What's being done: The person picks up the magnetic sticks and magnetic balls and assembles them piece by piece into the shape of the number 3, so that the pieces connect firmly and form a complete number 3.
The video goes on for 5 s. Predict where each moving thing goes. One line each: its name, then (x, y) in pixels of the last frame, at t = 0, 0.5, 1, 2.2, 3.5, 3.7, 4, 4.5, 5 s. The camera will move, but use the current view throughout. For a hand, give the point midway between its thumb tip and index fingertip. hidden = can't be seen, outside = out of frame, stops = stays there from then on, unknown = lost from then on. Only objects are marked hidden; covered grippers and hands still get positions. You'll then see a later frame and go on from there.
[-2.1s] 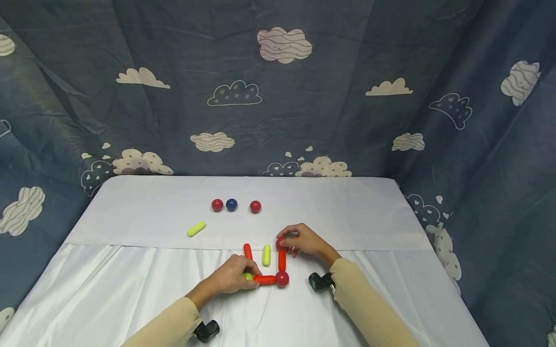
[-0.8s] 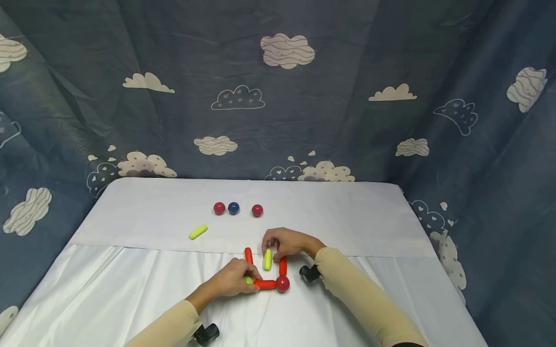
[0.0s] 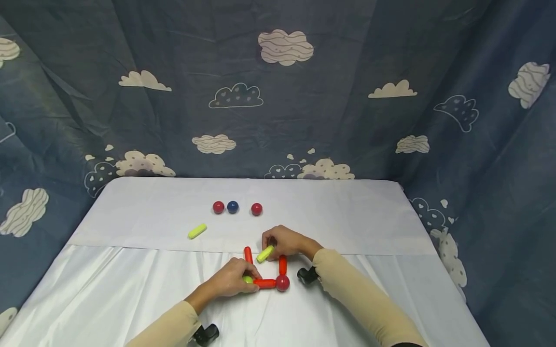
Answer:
yellow-green magnetic stick: (266, 254) (264, 237) (273, 224) (284, 229) stops
right hand: (274, 254) (272, 237) (279, 222) (289, 225) (288, 225) (290, 225) (293, 229) (294, 234) (297, 237)

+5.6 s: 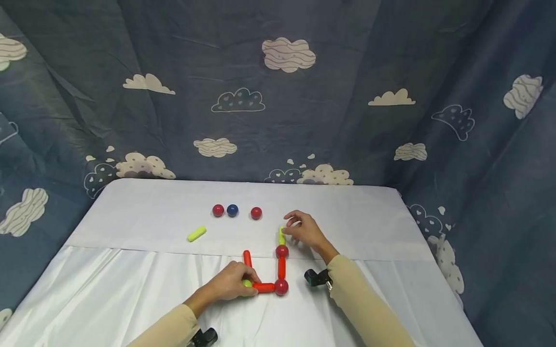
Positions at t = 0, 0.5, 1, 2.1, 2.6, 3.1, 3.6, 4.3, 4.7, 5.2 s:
red magnetic ball: (256, 213) (256, 213) (256, 213) (255, 214) (255, 213) (264, 209) (273, 206) (284, 209) (288, 212) (285, 219)
right hand: (291, 223) (278, 213) (268, 211) (260, 215) (261, 212) (268, 209) (276, 206) (290, 204) (292, 208) (291, 215)

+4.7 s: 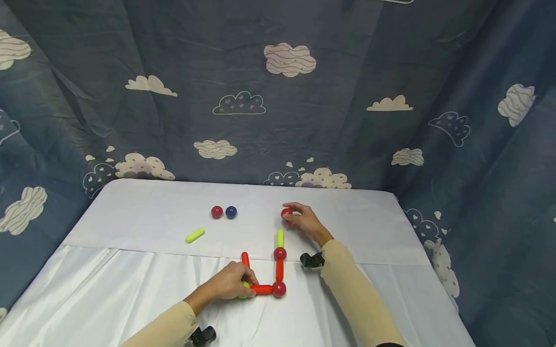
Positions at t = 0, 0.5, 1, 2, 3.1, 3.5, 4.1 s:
red magnetic ball: (287, 214) (284, 221) (281, 225) stops
right hand: (291, 211) (290, 217) (287, 221) (286, 222) (292, 233) stops

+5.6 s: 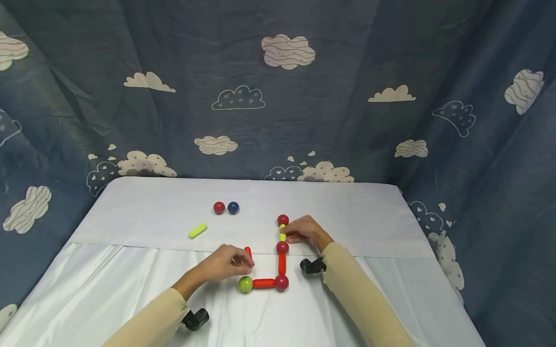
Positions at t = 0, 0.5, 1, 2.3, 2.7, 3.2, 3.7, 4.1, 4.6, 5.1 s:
red magnetic stick: (248, 256) (249, 258) (247, 258) (256, 232) (258, 221) (264, 217) (268, 219) stops
left hand: (260, 269) (256, 259) (255, 259) (265, 232) (266, 221) (273, 217) (277, 219) (278, 221) (273, 219) (262, 216)

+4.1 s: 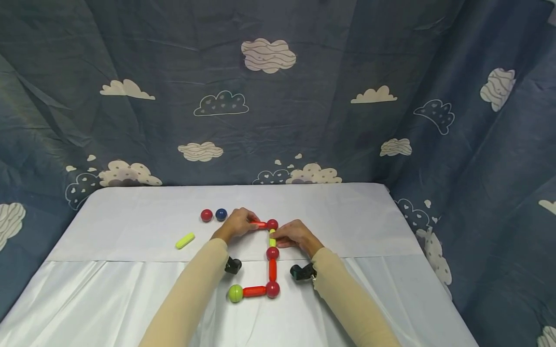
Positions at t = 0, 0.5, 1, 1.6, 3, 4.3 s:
blue magnetic ball: (221, 215) (221, 215) (221, 214) (221, 213) (229, 212) (237, 223)
left hand: (267, 225) (261, 223) (250, 221) (232, 215) (242, 213) (251, 223)

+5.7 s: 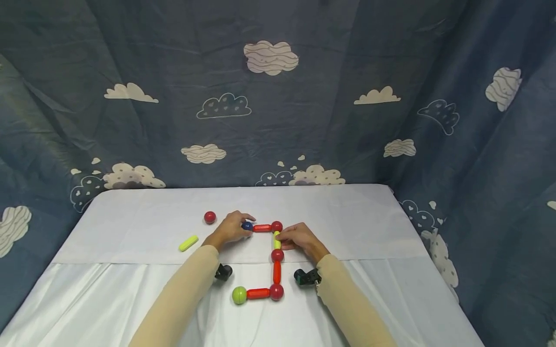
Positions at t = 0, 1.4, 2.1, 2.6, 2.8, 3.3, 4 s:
left hand: (262, 227) (260, 227) (260, 226) (256, 225) (251, 224) (243, 235) (209, 237)

